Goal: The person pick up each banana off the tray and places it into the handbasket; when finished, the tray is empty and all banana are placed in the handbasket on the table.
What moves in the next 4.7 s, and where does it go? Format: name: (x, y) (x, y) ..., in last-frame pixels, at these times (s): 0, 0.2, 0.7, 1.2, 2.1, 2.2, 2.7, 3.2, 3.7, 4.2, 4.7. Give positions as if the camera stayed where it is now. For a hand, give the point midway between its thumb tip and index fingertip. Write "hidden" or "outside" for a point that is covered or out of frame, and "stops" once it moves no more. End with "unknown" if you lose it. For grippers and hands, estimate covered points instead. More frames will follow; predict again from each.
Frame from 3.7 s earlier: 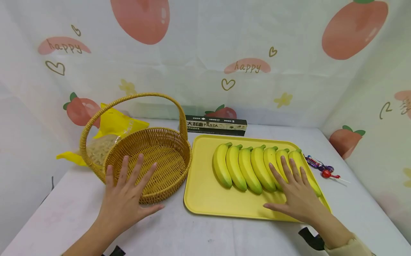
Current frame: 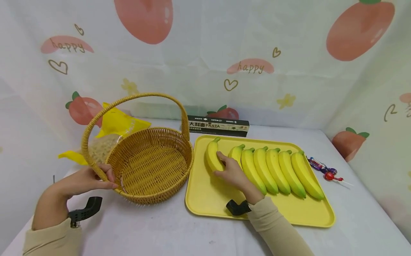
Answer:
yellow banana: (213, 159) (213, 160) (209, 161) (184, 165) (137, 170) (135, 172) (127, 179) stops
right hand: (214, 162) (214, 163) (212, 168) (187, 170) (136, 174) (134, 177) (131, 182) (134, 180) (136, 179) (169, 166) (206, 164)

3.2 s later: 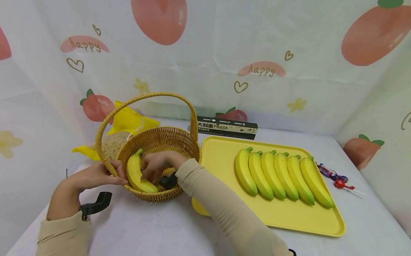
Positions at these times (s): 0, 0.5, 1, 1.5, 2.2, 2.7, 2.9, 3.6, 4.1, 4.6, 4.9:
yellow banana: (243, 172) (243, 172) (243, 172) (243, 172) (242, 171) (235, 168) (232, 167) (228, 168) (227, 165) (221, 158) (215, 157)
right hand: (142, 177) (145, 176) (178, 165) (213, 165) (237, 158) (230, 166) (228, 166) (226, 168) (227, 166) (220, 161) (213, 162)

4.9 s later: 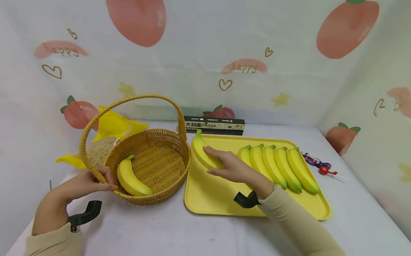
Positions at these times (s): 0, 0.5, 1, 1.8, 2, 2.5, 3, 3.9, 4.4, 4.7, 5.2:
yellow banana: (203, 154) (177, 157) (153, 154) (142, 170) (140, 174) stops
yellow banana: (245, 157) (245, 157) (245, 157) (245, 157) (245, 157) (245, 157) (245, 157) (245, 157) (245, 157) (241, 167) (239, 168)
right hand: (203, 160) (178, 164) (150, 157) (140, 172) (144, 173) (140, 174) (153, 165) (229, 164) (244, 166) (243, 170) (242, 173)

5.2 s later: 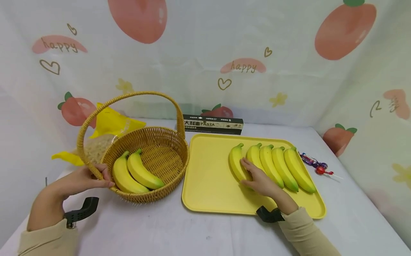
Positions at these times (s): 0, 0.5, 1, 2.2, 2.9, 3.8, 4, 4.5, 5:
yellow banana: (237, 166) (232, 164) (224, 155) (156, 157) (151, 164) stops
right hand: (240, 171) (238, 172) (230, 163) (156, 159) (154, 166) (185, 158) (199, 159) (238, 160) (250, 164)

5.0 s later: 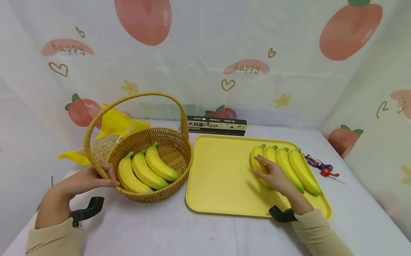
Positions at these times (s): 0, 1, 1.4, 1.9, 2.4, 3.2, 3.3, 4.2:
yellow banana: (256, 164) (249, 165) (247, 165) (237, 162) (215, 157) (164, 158) (159, 158) (124, 169)
left hand: (111, 186) (110, 186) (110, 186) (111, 185) (110, 186) (111, 183) (111, 182) (114, 166)
right hand: (253, 165) (249, 166) (248, 166) (238, 165) (218, 163) (167, 164) (161, 162) (121, 171)

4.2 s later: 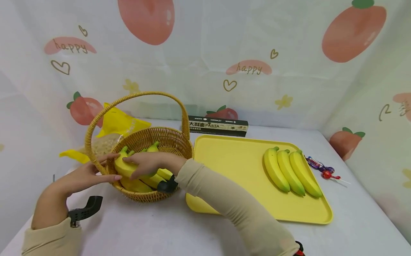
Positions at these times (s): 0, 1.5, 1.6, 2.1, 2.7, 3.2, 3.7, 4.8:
yellow banana: (125, 168) (126, 176) stops
left hand: (114, 165) (118, 173) stops
right hand: (121, 170) (149, 177) (154, 175) (189, 169) (219, 171) (243, 169) (266, 161) (268, 165)

